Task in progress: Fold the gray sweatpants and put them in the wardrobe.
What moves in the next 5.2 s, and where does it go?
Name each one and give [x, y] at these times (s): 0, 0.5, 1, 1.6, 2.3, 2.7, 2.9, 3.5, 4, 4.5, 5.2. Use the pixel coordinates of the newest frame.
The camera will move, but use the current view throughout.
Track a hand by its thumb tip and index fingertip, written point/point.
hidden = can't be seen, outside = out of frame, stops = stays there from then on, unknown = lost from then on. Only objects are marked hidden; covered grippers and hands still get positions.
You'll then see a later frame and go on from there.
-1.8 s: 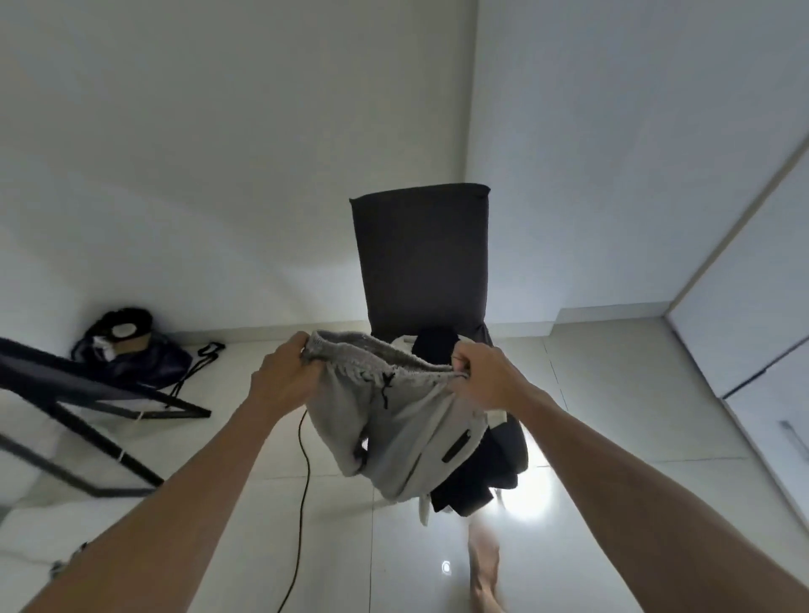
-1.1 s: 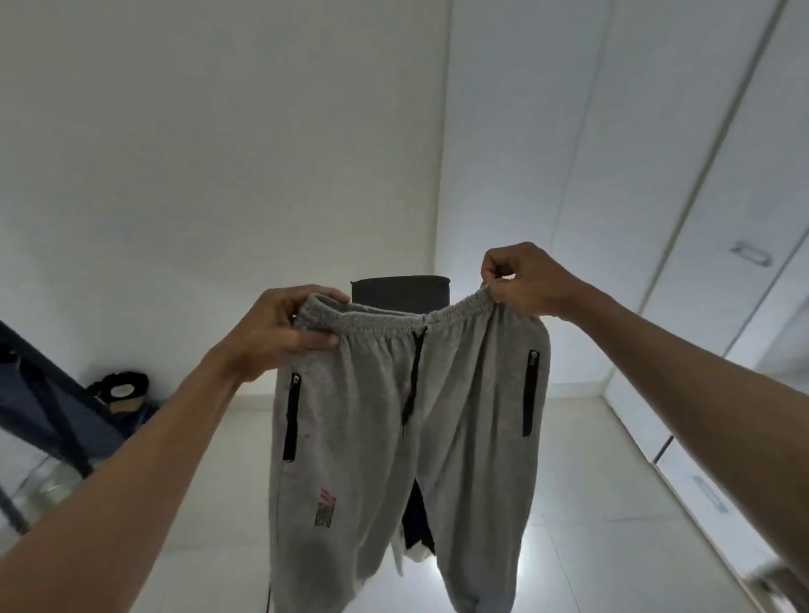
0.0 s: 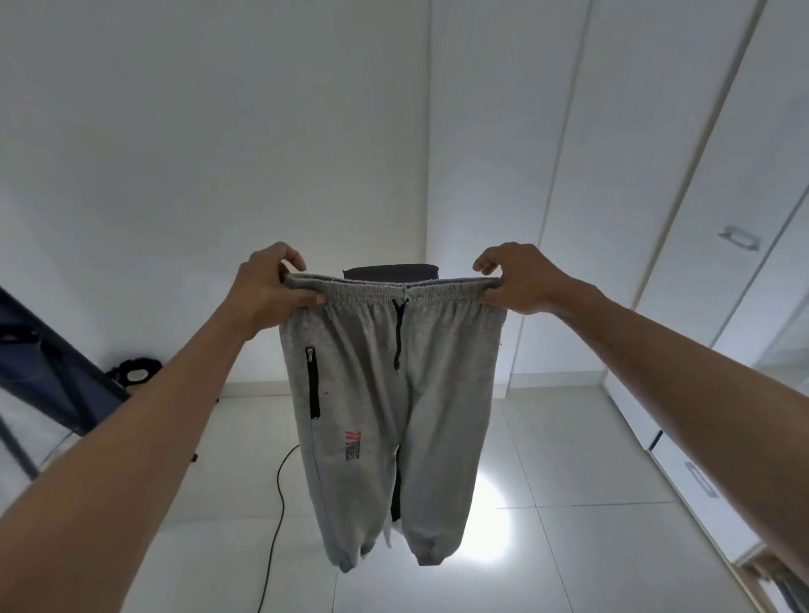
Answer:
gray sweatpants: [394, 404] [371, 420] [364, 444] [366, 437] [332, 439] [314, 446] [316, 439] [349, 410] [375, 427] [417, 464] [401, 415]
left hand: [325, 302]/[306, 279] [371, 279]/[362, 284] [323, 292]/[322, 298] [370, 315]/[367, 290] [309, 331]/[313, 292] [278, 329]/[283, 300] [275, 322]/[281, 295] [300, 297]/[292, 312] [328, 338]/[330, 350] [361, 369]/[354, 392] [376, 362]/[374, 373]
right hand: [486, 293]/[476, 275] [363, 278]/[380, 286] [387, 285]/[393, 285] [372, 283]/[367, 288] [359, 352]/[372, 326] [336, 346]/[368, 325] [337, 321]/[374, 311] [372, 289]/[384, 283] [413, 324]/[429, 337] [445, 356]/[459, 373] [418, 356]/[424, 368]

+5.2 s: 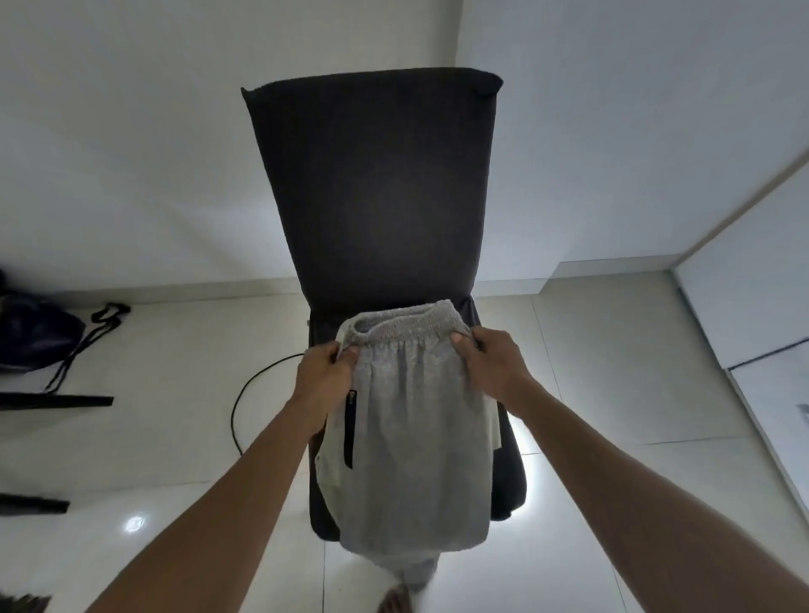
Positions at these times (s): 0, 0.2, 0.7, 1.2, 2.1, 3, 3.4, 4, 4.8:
gray sweatpants: [415, 449] [412, 426] [412, 432] [411, 450] [414, 484] outside outside outside outside
left hand: [354, 344]/[353, 365] [358, 322]/[363, 337] [364, 329]/[354, 340] [375, 480]/[346, 480] [407, 567]/[391, 535] outside outside outside outside
right hand: [453, 334]/[465, 361] [441, 308]/[443, 329] [437, 320]/[442, 331] [462, 460]/[482, 452] [436, 564]/[445, 544] outside outside outside outside

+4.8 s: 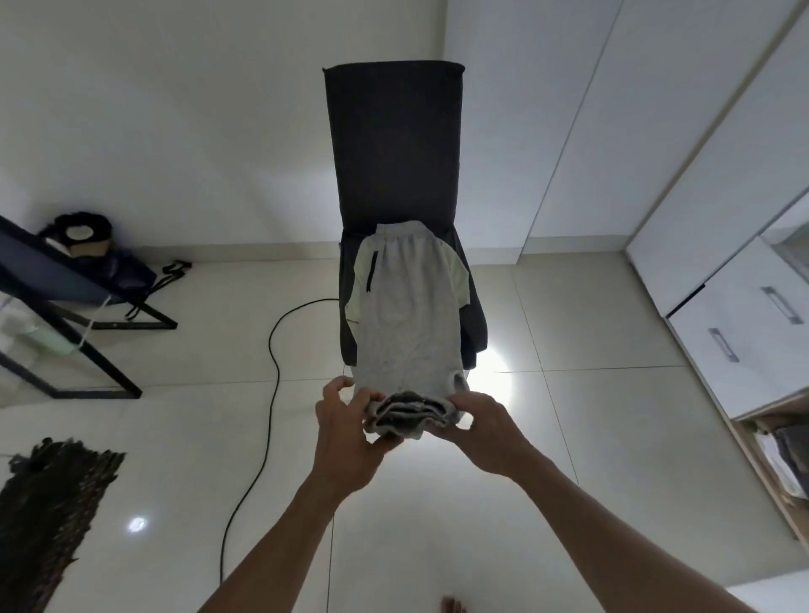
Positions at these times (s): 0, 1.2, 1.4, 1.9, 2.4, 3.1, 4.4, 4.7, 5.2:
gray sweatpants: [408, 329] [413, 257] [410, 269] [408, 275] [409, 289] [408, 293] [406, 245] stops
left hand: [406, 446]/[385, 406] [390, 210]/[389, 224] [386, 220]/[386, 236] [388, 239]/[378, 249] [388, 336]/[365, 336] [388, 346]/[364, 358] [377, 215]/[371, 224] [377, 220]/[373, 227] [361, 223]/[360, 244]
right hand: [426, 427]/[441, 426] [427, 216]/[429, 230] [421, 220]/[420, 235] [420, 235]/[424, 237] [431, 322]/[441, 329] [445, 342]/[455, 350] [435, 213]/[437, 224] [437, 219]/[439, 231] [441, 225]/[446, 240]

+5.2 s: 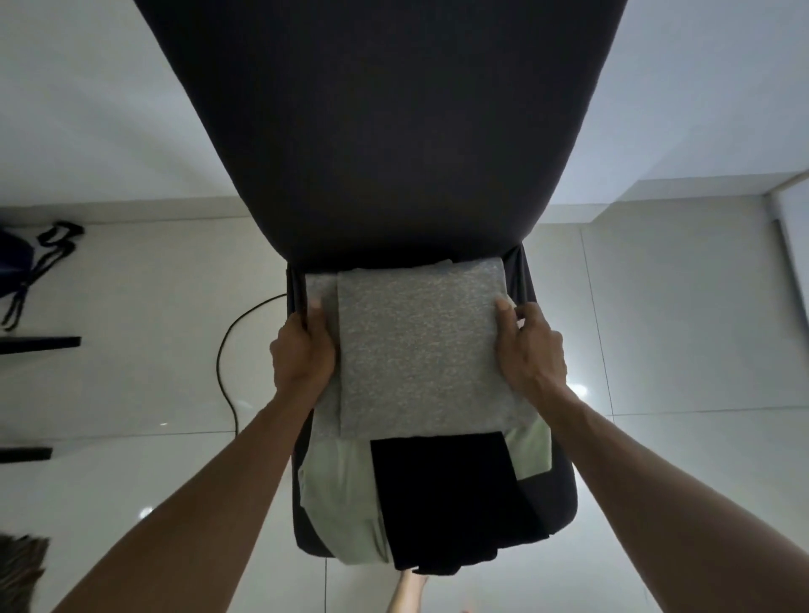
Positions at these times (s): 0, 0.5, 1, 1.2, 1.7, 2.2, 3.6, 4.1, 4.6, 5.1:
gray sweatpants: [415, 351] [417, 364] [411, 353] [411, 353] [421, 356] [425, 365] [469, 434] hidden hidden hidden
left hand: [313, 297]/[320, 326] [299, 367]/[302, 384] [392, 314]/[378, 277] [386, 292]/[374, 264] [351, 363]/[308, 374] [373, 403]/[353, 405] [390, 466]/[401, 419] unknown
right hand: [504, 297]/[507, 318] [512, 347]/[524, 347] [426, 326]/[433, 283] [428, 306]/[443, 266] [513, 376]/[547, 364] [509, 403]/[522, 410] [558, 485]/[524, 421] unknown

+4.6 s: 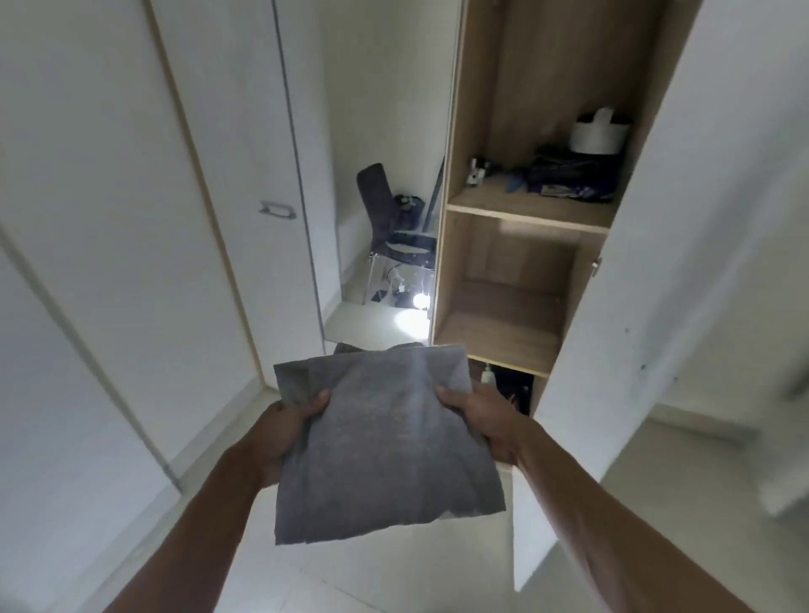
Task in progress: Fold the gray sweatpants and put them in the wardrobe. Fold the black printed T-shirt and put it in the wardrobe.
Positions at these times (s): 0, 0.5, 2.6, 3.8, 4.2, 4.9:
gray sweatpants: [386, 445] [430, 383] [505, 295] stops
left hand: [334, 395]/[342, 404] [409, 336]/[403, 352] [502, 277]/[499, 270] [483, 287]/[479, 296] [458, 251]/[455, 250] [297, 396]/[284, 388]
right hand: [432, 391]/[428, 392] [474, 351]/[469, 360] [511, 285]/[523, 278] [509, 292]/[518, 287] [509, 266]/[520, 251] [405, 346]/[387, 305]

